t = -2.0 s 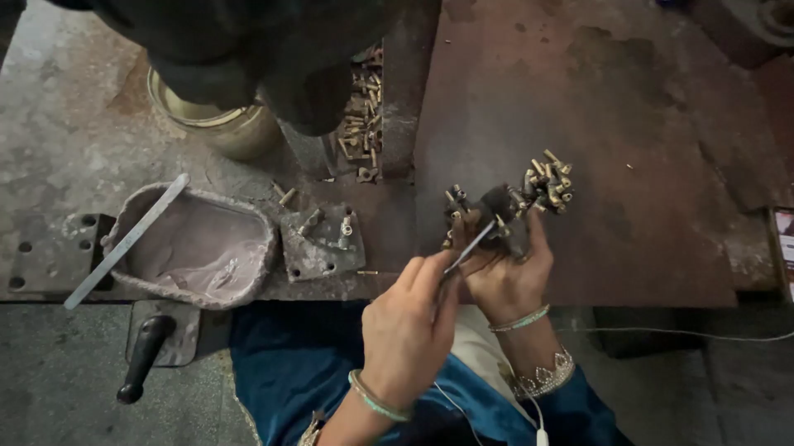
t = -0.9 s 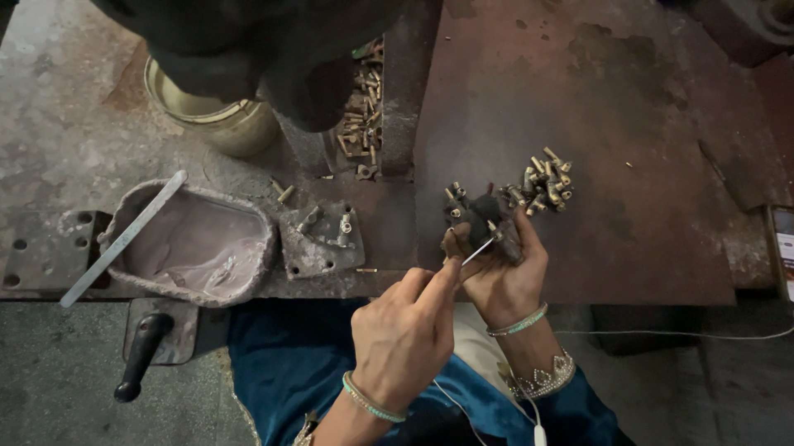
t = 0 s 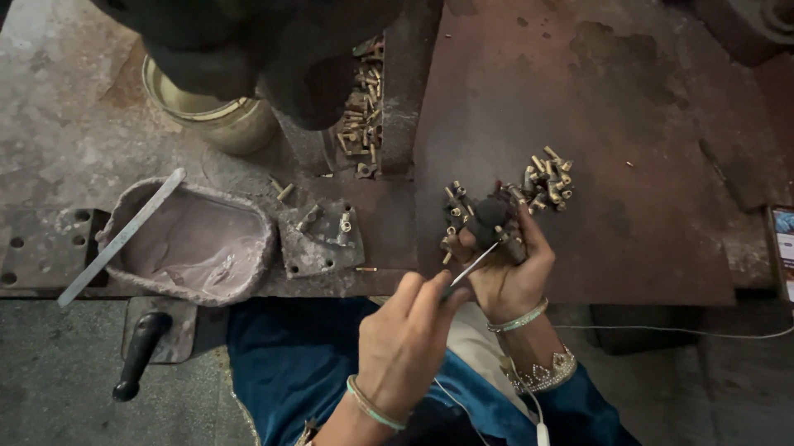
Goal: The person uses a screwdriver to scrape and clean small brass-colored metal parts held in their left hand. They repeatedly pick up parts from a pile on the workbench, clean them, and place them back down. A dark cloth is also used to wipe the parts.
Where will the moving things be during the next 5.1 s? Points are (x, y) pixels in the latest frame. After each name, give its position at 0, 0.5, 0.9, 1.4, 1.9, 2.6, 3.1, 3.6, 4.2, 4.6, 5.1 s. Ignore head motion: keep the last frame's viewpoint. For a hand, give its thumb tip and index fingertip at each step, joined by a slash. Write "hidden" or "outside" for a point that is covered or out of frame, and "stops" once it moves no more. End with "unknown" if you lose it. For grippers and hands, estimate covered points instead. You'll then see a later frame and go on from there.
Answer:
left hand: (460, 299)/(447, 276) (449, 303)/(451, 271) (440, 302)/(450, 276) (439, 302)/(450, 276) (437, 307)/(448, 274) (453, 302)/(453, 269) (430, 311)/(447, 273) (428, 309)/(444, 273) (447, 301)/(439, 286) (435, 302)/(431, 274) (433, 301)/(436, 284)
right hand: (529, 207)/(495, 199) (516, 214)/(492, 209) (516, 216)/(483, 208) (512, 215)/(482, 212) (518, 212)/(486, 206) (514, 211)/(487, 203) (516, 214)/(489, 206) (511, 213)/(483, 207) (524, 207)/(482, 205) (520, 206)/(480, 207) (517, 209)/(482, 205)

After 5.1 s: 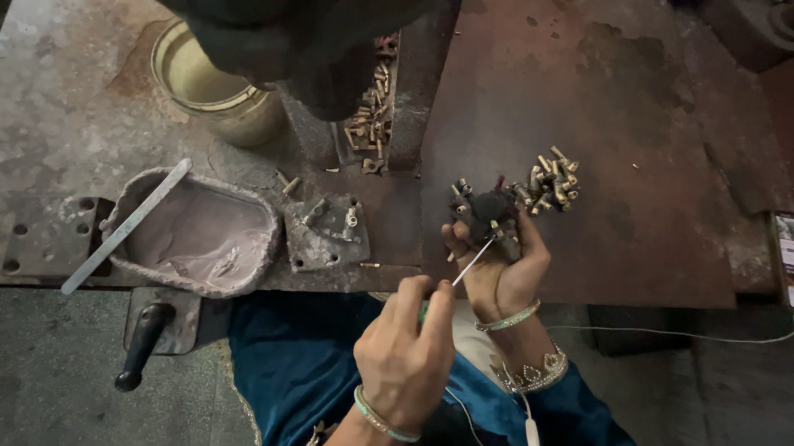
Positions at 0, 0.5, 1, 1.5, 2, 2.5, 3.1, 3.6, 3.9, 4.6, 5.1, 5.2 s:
green-handled screwdriver: (450, 286) (449, 284) (451, 285) (455, 284) (453, 283) (452, 284) (452, 280) (485, 249) (493, 256) (517, 232) (536, 224) (539, 225)
dark cloth: (489, 209) (490, 208) (494, 209) (493, 209) (495, 210) (491, 210) (490, 211) (483, 217) (484, 220) (506, 211) (530, 204) (532, 204)
small brass valve fitting: (506, 240) (509, 240) (512, 240) (513, 240) (513, 240) (511, 240) (510, 239) (504, 243) (504, 243) (532, 233) (563, 221) (566, 222)
left hand: (440, 299)/(444, 282) (458, 298)/(438, 271) (455, 301)/(438, 272) (458, 300)/(443, 278) (462, 295)/(442, 266) (462, 298)/(438, 264) (452, 294)/(441, 297) (490, 251)/(483, 231) (495, 257)/(487, 247) (528, 237)/(509, 231) (549, 228)/(526, 228) (553, 229)/(528, 228)
right hand: (524, 209)/(489, 204) (529, 208)/(490, 203) (532, 209)/(495, 203) (529, 208)/(495, 201) (533, 208)/(494, 201) (529, 210)/(493, 202) (527, 208)/(489, 204) (510, 224)/(476, 214) (511, 225)/(475, 213) (538, 218)/(511, 203) (577, 207)/(546, 193) (577, 207)/(544, 192)

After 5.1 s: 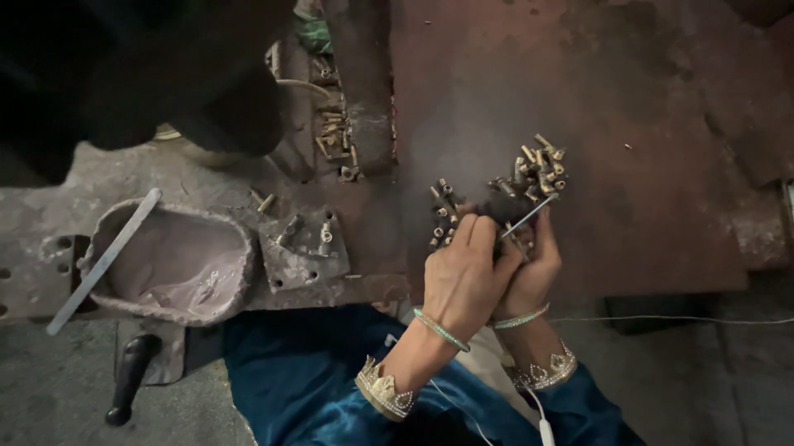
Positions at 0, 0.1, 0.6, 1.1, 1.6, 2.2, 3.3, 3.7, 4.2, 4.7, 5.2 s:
green-handled screwdriver: (501, 237) (504, 238) (492, 241) (526, 169) (447, 219) (418, 205) (420, 263) (425, 276) (429, 300) (424, 304) (421, 306)
dark cloth: (500, 211) (502, 211) (503, 210) (589, 151) (596, 152) (620, 156) (471, 218) (459, 233) (474, 235) stops
small brass valve fitting: (519, 243) (522, 244) (524, 240) (582, 186) (575, 200) (575, 211) stops
small brass valve fitting: hidden hidden hidden hidden hidden hidden (463, 248) (466, 261) (495, 259) (489, 266) (486, 267)
left hand: (515, 240)/(492, 242) (519, 242)/(494, 242) (508, 243)/(496, 230) (535, 186)/(517, 174) (457, 236)/(448, 219) (422, 216)/(418, 197) (460, 271)/(462, 253) (469, 277)/(470, 269) (420, 325)/(444, 283) (415, 330)/(439, 288) (406, 337)/(433, 292)
right hand: (550, 211)/(515, 199) (550, 211)/(513, 197) (550, 211)/(515, 195) (589, 170)/(623, 149) (633, 165)/(623, 145) (660, 155)/(636, 138) (482, 248)/(467, 238) (511, 248)/(468, 240) (540, 221)/(484, 214) (539, 231)/(481, 221) (486, 252)/(522, 220)

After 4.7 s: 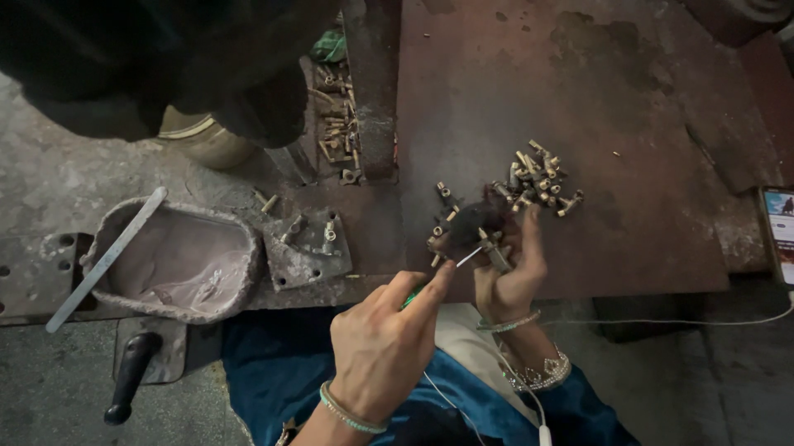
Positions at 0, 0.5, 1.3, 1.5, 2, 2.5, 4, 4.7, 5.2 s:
green-handled screwdriver: (437, 279) (434, 282) (444, 289) (442, 295) (446, 294) (441, 294) (441, 290) (441, 293) (443, 297)
left hand: (428, 304)/(452, 263) (419, 311)/(446, 266) (442, 306)/(436, 300) (451, 307)/(438, 290) (457, 311)/(442, 295) (446, 314)/(437, 297) (446, 309)/(440, 281) (453, 306)/(440, 281) (447, 313)/(434, 301)
right hand: (540, 217)/(485, 210) (492, 237)/(523, 210) (540, 219)/(518, 196) (539, 216)/(510, 203) (534, 212)/(512, 200) (532, 207)/(503, 198) (528, 198)/(491, 190) (528, 201)/(498, 194) (527, 206)/(502, 198)

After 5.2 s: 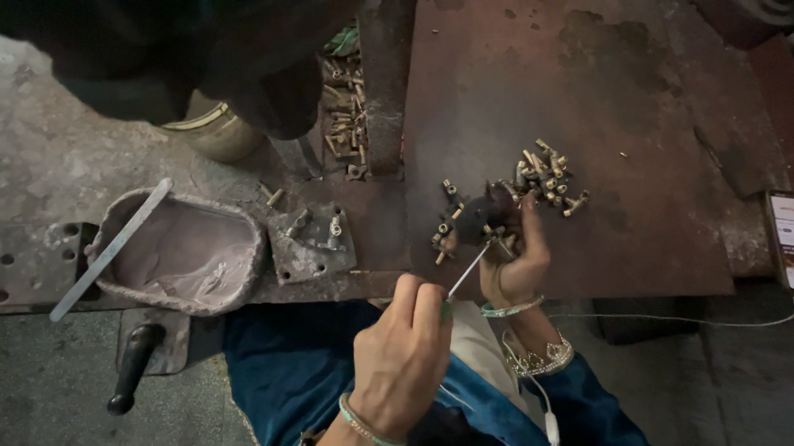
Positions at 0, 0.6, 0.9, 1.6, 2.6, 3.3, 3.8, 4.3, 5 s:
green-handled screwdriver: (449, 295) (461, 264) (471, 251) (462, 245) (463, 239) (464, 168) (427, 185) (447, 260) (460, 274)
dark cloth: (484, 216) (476, 218) (476, 218) (479, 224) (486, 221) (595, 154) (636, 170) (475, 232) (501, 230)
small brass valve fitting: (499, 243) (493, 248) (490, 252) (485, 258) (494, 244) (582, 183) hidden hidden hidden
small brass valve fitting: (452, 191) (452, 191) (452, 191) (452, 191) (452, 191) (449, 181) (448, 175) (481, 246) (515, 261)
left hand: (453, 312)/(440, 299) (480, 274)/(455, 253) (479, 260)/(468, 248) (473, 260)/(459, 250) (474, 250)/(459, 237) (463, 181)/(462, 164) (449, 198)/(445, 176) (472, 261)/(457, 240) (484, 288)/(468, 265)
right hand: (535, 205)/(510, 196) (476, 235)/(506, 200) (522, 219)/(498, 198) (480, 246)/(524, 223) (538, 215)/(497, 217) (619, 145)/(604, 143) (633, 199)/(622, 215) (510, 239)/(481, 230) (545, 219)/(504, 209)

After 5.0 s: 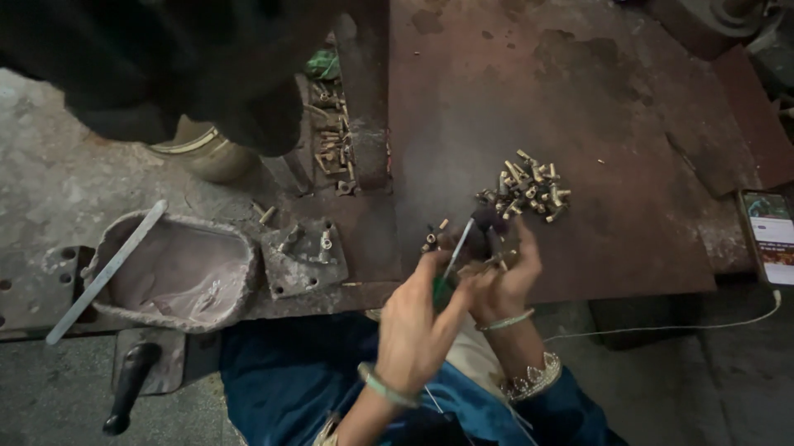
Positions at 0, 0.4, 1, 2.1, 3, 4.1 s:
green-handled screwdriver: (447, 273) (450, 289) (445, 289) (445, 305) stops
small brass valve fitting: (499, 259) (499, 254) (491, 250) (495, 245) stops
left hand: (469, 283)/(454, 264) (445, 316)/(460, 274) (435, 321)/(458, 275) (451, 319)/(432, 296) (451, 309)/(425, 287) (447, 313)/(422, 294)
right hand: (524, 219)/(485, 211) (524, 215)/(486, 205) (520, 221)/(490, 212) (531, 209)/(480, 201) (528, 208)/(486, 203) (532, 208)/(502, 200)

